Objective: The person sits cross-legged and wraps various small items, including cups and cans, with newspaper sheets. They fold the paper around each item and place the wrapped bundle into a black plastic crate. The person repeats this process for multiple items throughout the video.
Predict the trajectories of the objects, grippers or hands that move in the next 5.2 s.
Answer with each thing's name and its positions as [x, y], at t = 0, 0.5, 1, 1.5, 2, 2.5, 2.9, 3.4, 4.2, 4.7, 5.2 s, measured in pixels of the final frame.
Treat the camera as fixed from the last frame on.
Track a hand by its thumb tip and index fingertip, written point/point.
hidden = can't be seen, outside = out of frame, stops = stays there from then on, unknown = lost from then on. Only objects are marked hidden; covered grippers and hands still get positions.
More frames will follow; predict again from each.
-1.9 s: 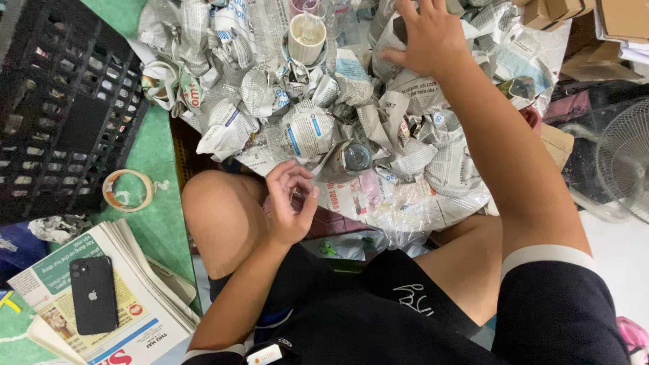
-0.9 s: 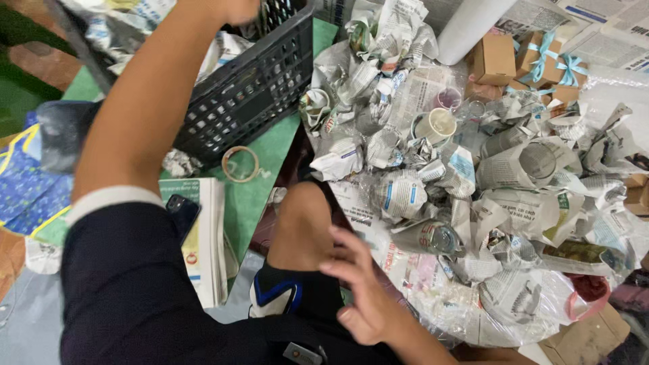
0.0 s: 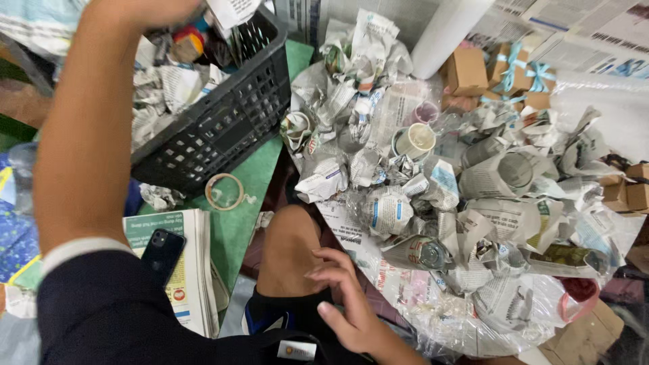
small newspaper sheet with blue headline: [231, 10] [396, 295] [408, 335] [397, 312] [386, 296] [379, 310] [367, 319] [369, 316] [402, 331] [379, 342] [337, 306]
left hand: outside/[205, 9] [385, 303]/[376, 289] [398, 350]/[414, 331] [385, 303]/[384, 283] [373, 269]/[374, 269] [377, 276]/[380, 276] [379, 286]/[380, 289] [376, 283]/[374, 285] [401, 336]/[385, 323] outside/[389, 363] [275, 271]/[279, 263]
right hand: [323, 303]/[315, 275] [387, 306]/[388, 294] [401, 337]/[404, 329] [406, 320]/[411, 309] [417, 323]/[419, 306] [410, 321]/[409, 321] [397, 335]/[398, 336] [393, 348]/[397, 337] [418, 335]/[419, 336] [390, 354]/[394, 355] [424, 314]/[421, 314]

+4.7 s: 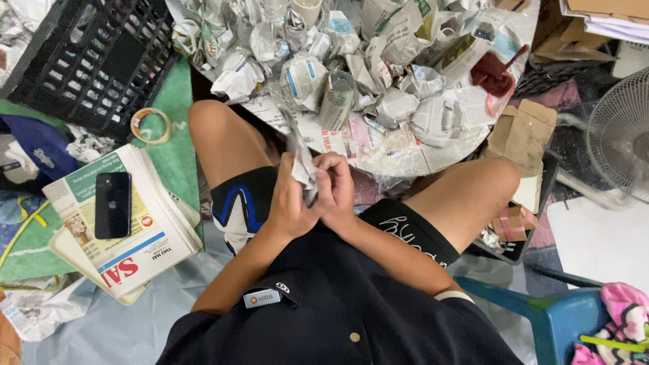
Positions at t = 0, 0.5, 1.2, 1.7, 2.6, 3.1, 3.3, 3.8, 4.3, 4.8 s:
small newspaper sheet with blue headline: [301, 157] [274, 163] [228, 158] [234, 150] [248, 178] [246, 192] [249, 196] [254, 196] [243, 200] [242, 189]
small clear glass: hidden hidden hidden outside [252, 109] [228, 148] [224, 146] [235, 150] [234, 153] [232, 145]
left hand: [326, 180]/[310, 163] [201, 145]/[204, 140] [227, 129]/[222, 124] [230, 134]/[228, 123] [276, 192]/[281, 179] [246, 203]/[252, 191] [202, 167]/[187, 157] [221, 174]/[213, 150] [220, 176]/[215, 151] [222, 164]/[208, 142]
right hand: [322, 172]/[325, 171] [354, 147]/[353, 150] [330, 22]/[326, 21] outside [259, 110]/[257, 91] [235, 156]/[231, 139] [235, 152]/[230, 135] [245, 157]/[249, 139] [245, 156]/[238, 131] [251, 147]/[243, 130]

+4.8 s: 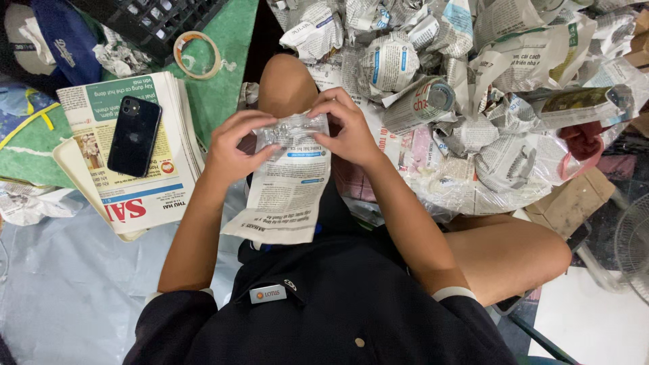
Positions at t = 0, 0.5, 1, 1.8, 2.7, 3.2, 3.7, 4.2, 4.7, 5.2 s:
small newspaper sheet with blue headline: [287, 180] [287, 167] [269, 168] [272, 158] [286, 169] [282, 173] [279, 186] [282, 193] [315, 171] [470, 6]
left hand: [275, 146]/[269, 119] [275, 155]/[270, 136] [263, 168]/[265, 155] [274, 155]/[276, 139] [272, 158]/[273, 142] [267, 175]/[274, 154] [266, 187]/[269, 169] [266, 198]/[261, 187] [301, 171]/[300, 145] [409, 43]/[425, 28]
right hand: [310, 136]/[310, 117] [312, 157]/[315, 130] [321, 162]/[321, 157] [319, 156]/[310, 145] [311, 162]/[301, 148] [299, 180]/[298, 157] [301, 201]/[292, 180] [312, 215]/[297, 208] [328, 202]/[325, 197] [480, 42]/[483, 24]

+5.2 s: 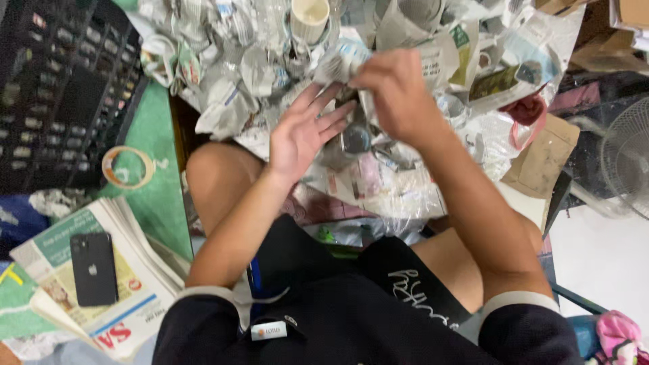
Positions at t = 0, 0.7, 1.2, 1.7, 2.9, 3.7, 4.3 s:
large newspaper sheet with light blue panel: hidden hidden hidden hidden outside [277, 224] [266, 244]
left hand: [301, 112]/[316, 85] [330, 141]/[323, 103] [276, 144]/[277, 126] unknown
right hand: [369, 86]/[359, 78] [361, 35]/[358, 20] [327, 19]/outside [199, 193]/[170, 181] [214, 244]/[189, 212] [279, 266]/[290, 225] [311, 254]/[318, 244]

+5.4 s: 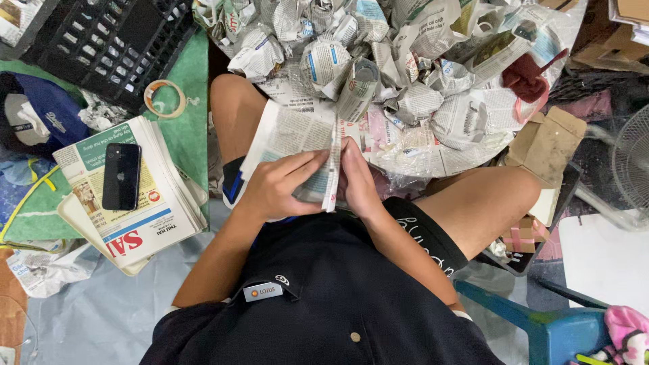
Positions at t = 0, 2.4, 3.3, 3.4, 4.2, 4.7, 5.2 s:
large newspaper sheet with light blue panel: [299, 152] [237, 159] [235, 165] [238, 167] [243, 157] [265, 154] [232, 174]
cream ceramic cup: hidden outside outside [244, 21] [233, 150] [230, 151] hidden
left hand: [326, 201]/[324, 154] [295, 153]/[284, 124] [288, 158]/[282, 153] [291, 161]/[285, 158] [195, 158]/[192, 151] [246, 180]/[239, 160] [236, 165]/[239, 150]
right hand: [345, 154]/[332, 146] outside [297, 3]/outside [272, 70]/outside [250, 176]/[219, 134] [284, 120]/[288, 111] [242, 171]/[239, 145]

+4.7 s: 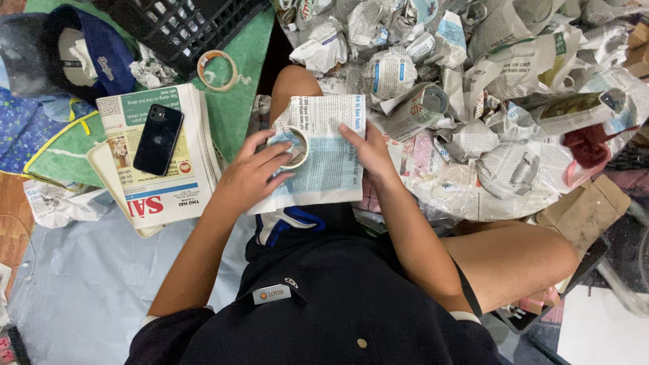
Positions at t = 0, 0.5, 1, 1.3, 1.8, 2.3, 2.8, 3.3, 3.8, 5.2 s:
large newspaper sheet with light blue panel: [314, 154] [281, 169] [295, 165] [277, 163] [267, 160] [277, 142] [288, 133] [310, 122] [498, 37] hidden
left hand: [291, 177]/[290, 156] [288, 162]/[295, 148] [281, 132]/[300, 116] [281, 138]/[302, 119] [248, 126]/[261, 112] [281, 176]/[277, 156] [303, 154]/[289, 143] [293, 142]/[300, 132] [477, 51]/[468, 38] outside
right hand: [341, 124]/[345, 114] [291, 168]/[294, 141] [338, 169]/[336, 159] [300, 166]/[307, 138] [295, 163]/[290, 139] [300, 158]/[300, 137] [307, 170]/[303, 140] [334, 165]/[331, 132] [405, 172]/[410, 153] [313, 163]/[299, 149]

